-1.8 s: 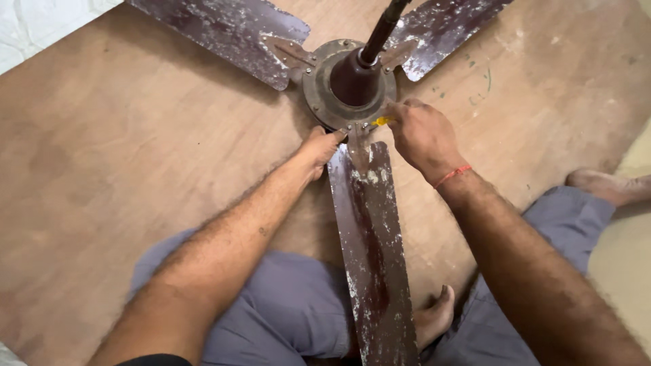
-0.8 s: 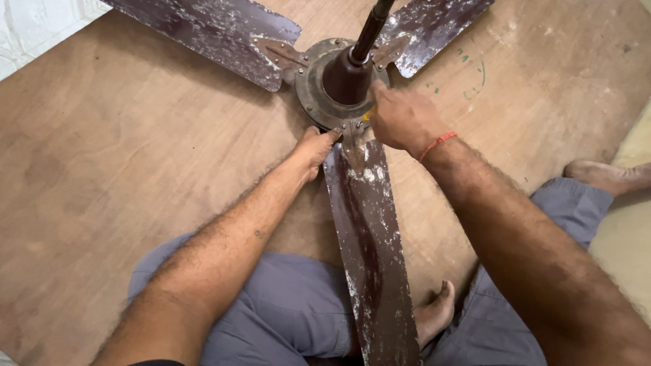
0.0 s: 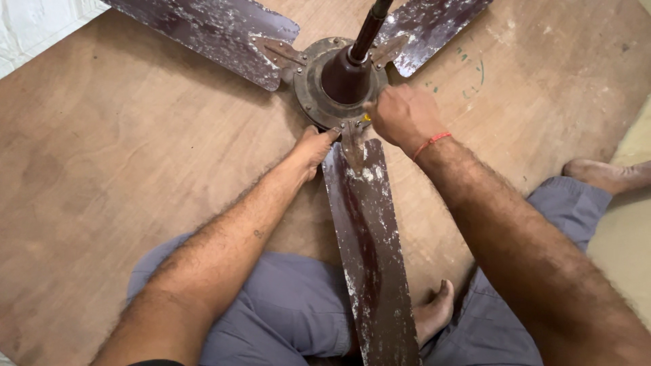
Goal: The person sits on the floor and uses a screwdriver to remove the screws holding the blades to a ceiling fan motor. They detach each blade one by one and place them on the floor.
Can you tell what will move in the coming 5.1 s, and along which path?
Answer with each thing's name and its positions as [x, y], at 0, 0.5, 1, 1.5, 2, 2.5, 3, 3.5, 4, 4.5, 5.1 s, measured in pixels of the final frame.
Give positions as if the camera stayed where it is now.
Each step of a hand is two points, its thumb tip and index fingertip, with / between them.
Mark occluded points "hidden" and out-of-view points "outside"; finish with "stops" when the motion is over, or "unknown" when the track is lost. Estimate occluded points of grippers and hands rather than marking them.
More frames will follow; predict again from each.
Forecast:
left hand: [338, 130]/[322, 131] [338, 130]/[323, 131] [338, 130]/[323, 130] [338, 131]/[322, 130] [338, 129]/[323, 130] [337, 126]/[303, 111] [342, 130]/[315, 89] stops
right hand: [373, 108]/[391, 112] [373, 106]/[385, 106] [371, 109]/[390, 113] [376, 108]/[387, 110] [372, 112]/[385, 103] [383, 116]/[385, 112] [377, 113]/[385, 112] [377, 117]/[381, 107] [373, 106]/[384, 113] [371, 107]/[385, 116] [375, 110]/[382, 112]

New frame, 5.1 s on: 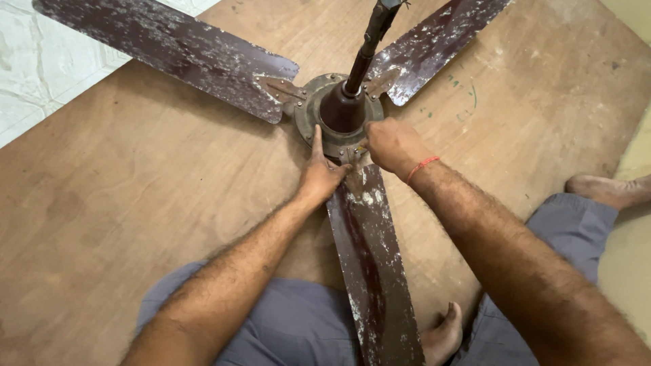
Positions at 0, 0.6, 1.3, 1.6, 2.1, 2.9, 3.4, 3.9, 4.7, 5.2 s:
yellow screwdriver: [362, 148] [362, 144] [363, 146] [362, 146] [372, 123] [375, 126] [375, 123] [373, 122] [370, 119] [368, 119]
right hand: [371, 142]/[378, 143] [374, 139]/[371, 135] [371, 143]/[378, 146] [365, 137]/[376, 141] [377, 128]/[381, 126] [378, 137]/[382, 123] [380, 136]/[383, 121] [380, 134]/[383, 121] [378, 131]/[378, 121] [377, 131]/[375, 122]

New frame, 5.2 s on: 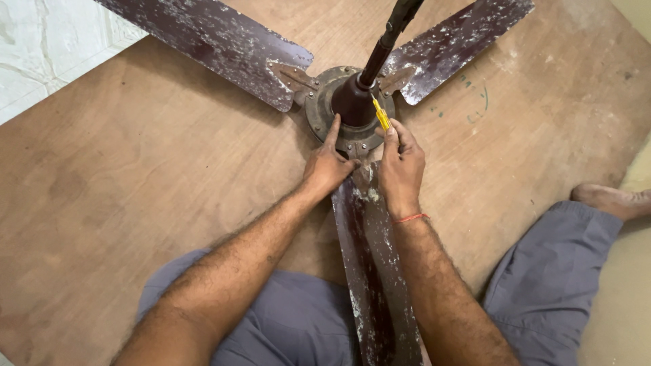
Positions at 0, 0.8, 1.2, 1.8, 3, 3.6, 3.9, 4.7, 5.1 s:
yellow screwdriver: [382, 116] [381, 116] [385, 118] [382, 117] [387, 119] [385, 118] [384, 117] [378, 150] [371, 150]
right hand: [391, 128]/[389, 119] [387, 120]/[384, 133] [388, 117]/[390, 125] [391, 121]/[379, 138] [389, 131]/[394, 118] [384, 129]/[384, 118] [388, 124]/[389, 124] [384, 148]/[385, 146] [375, 152]/[378, 146]

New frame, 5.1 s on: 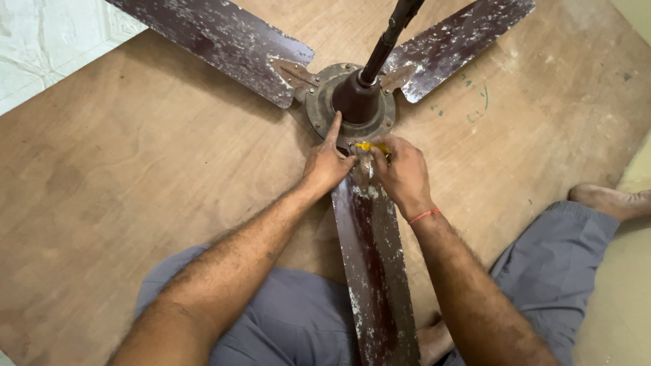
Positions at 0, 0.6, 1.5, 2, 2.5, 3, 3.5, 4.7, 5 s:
yellow screwdriver: [370, 146] [359, 140] [359, 139] [359, 137] [356, 137] [355, 135] [356, 135] [359, 133] [379, 134]
right hand: [374, 148]/[377, 142] [357, 130]/[377, 139] [362, 129]/[373, 132] [359, 132]/[366, 129] [360, 128]/[359, 128] [354, 127]/[357, 124] [365, 129]/[363, 119] [365, 125]/[373, 131] [386, 126]/[393, 126]

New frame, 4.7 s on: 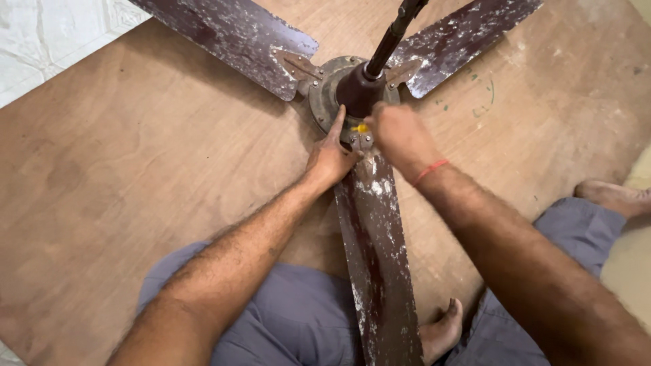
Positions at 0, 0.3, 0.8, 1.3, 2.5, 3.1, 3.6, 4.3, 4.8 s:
yellow screwdriver: [362, 128] [382, 129] [380, 133] [377, 135] [377, 129] stops
left hand: [359, 156]/[337, 104] [358, 156]/[338, 103] [358, 156]/[337, 103] [359, 157]/[338, 103] [359, 156]/[338, 106] [358, 153]/[338, 105] [345, 148]/[323, 118] [342, 159]/[339, 160] [341, 158]/[341, 161]
right hand: [368, 121]/[376, 126] [390, 121]/[397, 122] [384, 124]/[390, 125] [382, 125]/[390, 125] [376, 120]/[386, 116] [382, 119]/[392, 122] [389, 118]/[387, 113] [381, 115]/[388, 113] [383, 116]/[393, 123]

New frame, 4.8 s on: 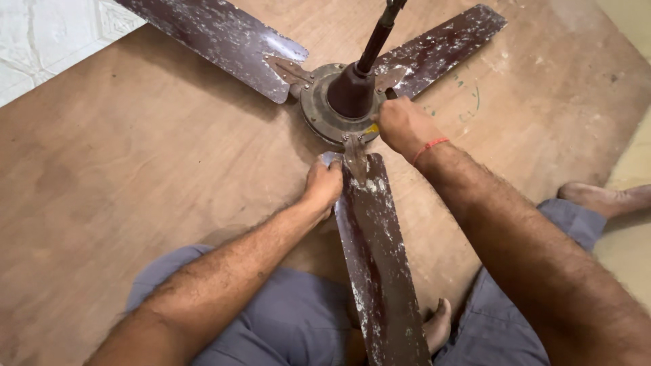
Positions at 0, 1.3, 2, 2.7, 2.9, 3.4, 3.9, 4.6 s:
yellow screwdriver: [372, 128] [410, 164] hidden hidden hidden hidden hidden hidden
small metal screw: [361, 136] [361, 137] [360, 136] [360, 135] [361, 135] [361, 135] [362, 135] [399, 148]
right hand: [377, 118]/[387, 124] [409, 166]/[419, 161] [361, 136]/[361, 134] [363, 134]/[366, 129] [358, 135]/[369, 137] [365, 135]/[363, 130] [370, 133]/[365, 133] [396, 150]/[400, 144]

